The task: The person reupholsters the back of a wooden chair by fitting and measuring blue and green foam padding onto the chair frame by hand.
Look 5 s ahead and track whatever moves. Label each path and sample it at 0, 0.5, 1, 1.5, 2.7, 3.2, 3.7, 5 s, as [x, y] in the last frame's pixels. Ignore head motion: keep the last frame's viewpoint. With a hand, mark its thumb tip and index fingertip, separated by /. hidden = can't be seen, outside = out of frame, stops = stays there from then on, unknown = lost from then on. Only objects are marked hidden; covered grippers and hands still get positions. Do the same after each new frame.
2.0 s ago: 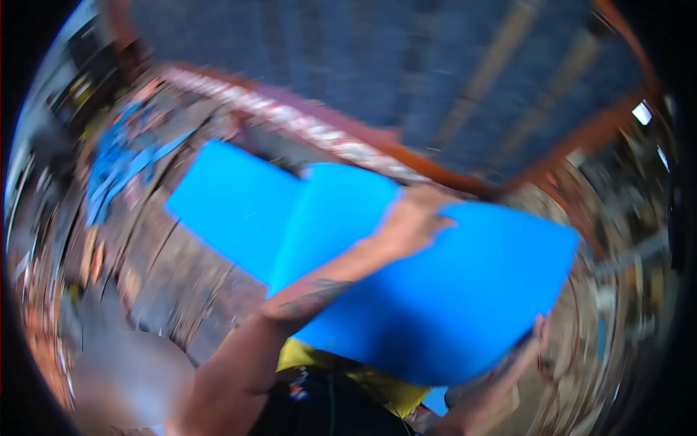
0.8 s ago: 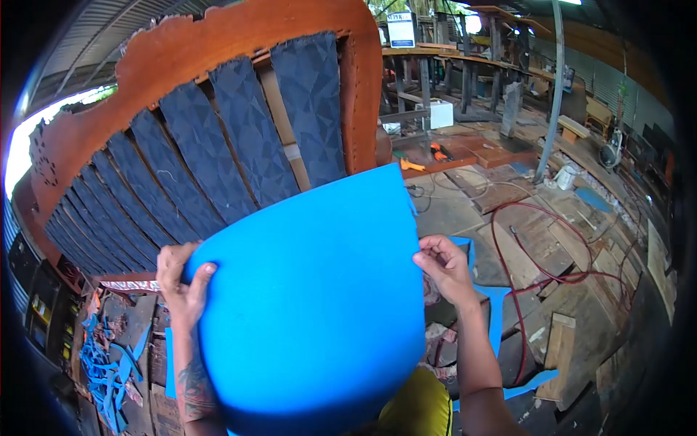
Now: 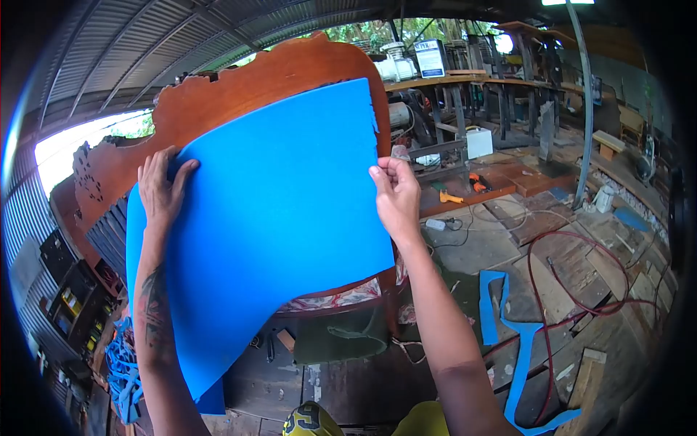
large blue foam sheet: [256, 218] [260, 223] [231, 252] [239, 246] [267, 250] [263, 240] [267, 237] [277, 242]
left hand: [192, 163]/[176, 151] [234, 144]/[210, 123] [254, 177]/[226, 176] [247, 165]/[228, 165] [247, 170]/[230, 161] [238, 139]/[226, 141] [241, 139]/[224, 140] [250, 156]/[267, 133]
right hand: [373, 167]/[377, 163] [372, 166]/[379, 161] [361, 127]/[369, 111] [354, 104]/[357, 91] [357, 119]/[357, 112] [350, 86]/[351, 82] [350, 87]/[351, 81] [344, 84]/[352, 36]

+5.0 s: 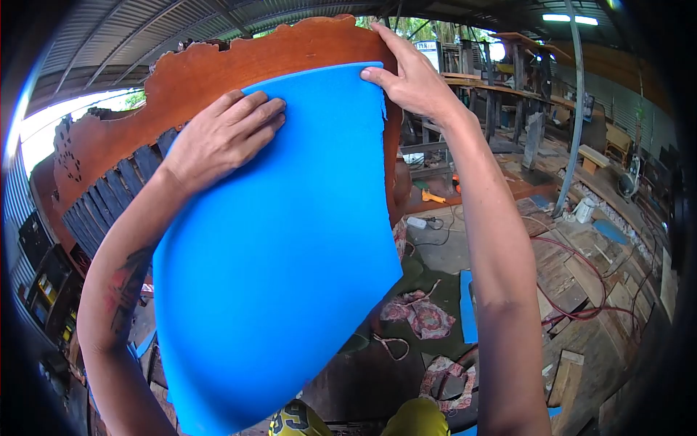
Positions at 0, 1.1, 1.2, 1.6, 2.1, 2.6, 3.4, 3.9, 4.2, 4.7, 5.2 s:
large blue foam sheet: [278, 234] [307, 249] [307, 247] [307, 243] [307, 238] [307, 242] [317, 227] [332, 247] [329, 239] [333, 272] [334, 238]
left hand: [254, 137]/[276, 114] [344, 112]/[354, 69] [346, 114]/[361, 73] unknown
right hand: [364, 72]/[377, 26] [362, 75]/[376, 38] [363, 74]/[377, 35] [391, 104]/[404, 90] [373, 142]/[389, 124] [374, 134]/[384, 129] [368, 71]/[380, 65] [379, 78]/[385, 70] [372, 132]/[386, 117] [344, 141]/[371, 106] [375, 113]/[389, 97]

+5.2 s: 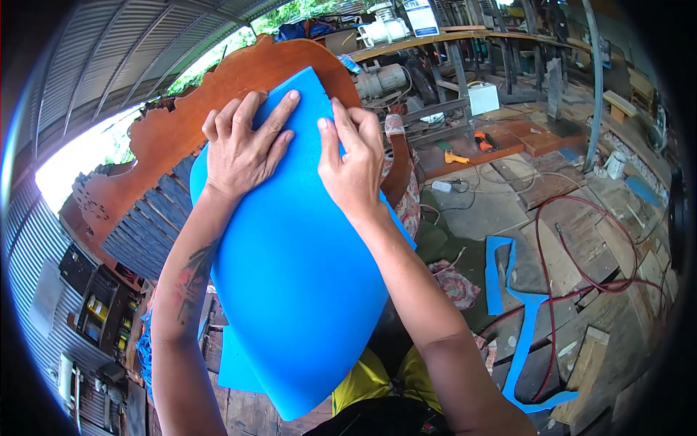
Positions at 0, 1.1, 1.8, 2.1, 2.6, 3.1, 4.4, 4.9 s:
large blue foam sheet: [300, 256] [292, 262] [308, 264] [306, 267] [270, 268] [264, 259] [271, 250] [276, 253]
left hand: [287, 132]/[296, 98] [266, 125]/[257, 94] [257, 140]/[226, 143] [246, 176]/[228, 179] [224, 151]/[205, 154] [226, 153]/[204, 156] [231, 146]/[262, 115] [234, 137]/[264, 103]
right hand: [323, 125]/[335, 102] [296, 144]/[303, 137] [318, 111]/[333, 107] [327, 125]/[339, 121] [329, 132]/[339, 132] [322, 128]/[335, 127] [320, 119]/[285, 91] [304, 114]/[283, 88]

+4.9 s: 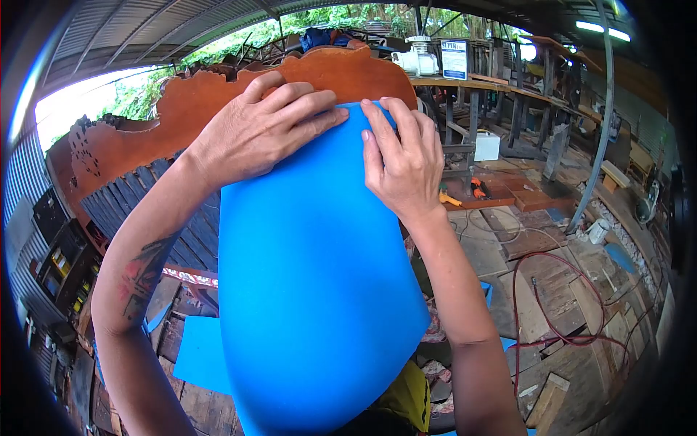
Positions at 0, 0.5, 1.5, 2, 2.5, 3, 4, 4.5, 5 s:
large blue foam sheet: [316, 267] [307, 288] [290, 287] [281, 299] [288, 275] [294, 269] [262, 300] [282, 300] [216, 293]
left hand: [297, 135]/[345, 112] [315, 152]/[335, 112] [266, 172]/[247, 177] [264, 207]/[235, 185] [269, 161]/[237, 146] [269, 157]/[238, 140] [263, 155]/[233, 139] [227, 235]/[230, 245] [159, 215]/[134, 220]
right hand: [374, 136]/[368, 105] [368, 134]/[366, 103] [368, 137]/[364, 102] [373, 175]/[385, 154] [388, 120]/[396, 118] [383, 110]/[391, 113] [319, 146]/[324, 109] stops

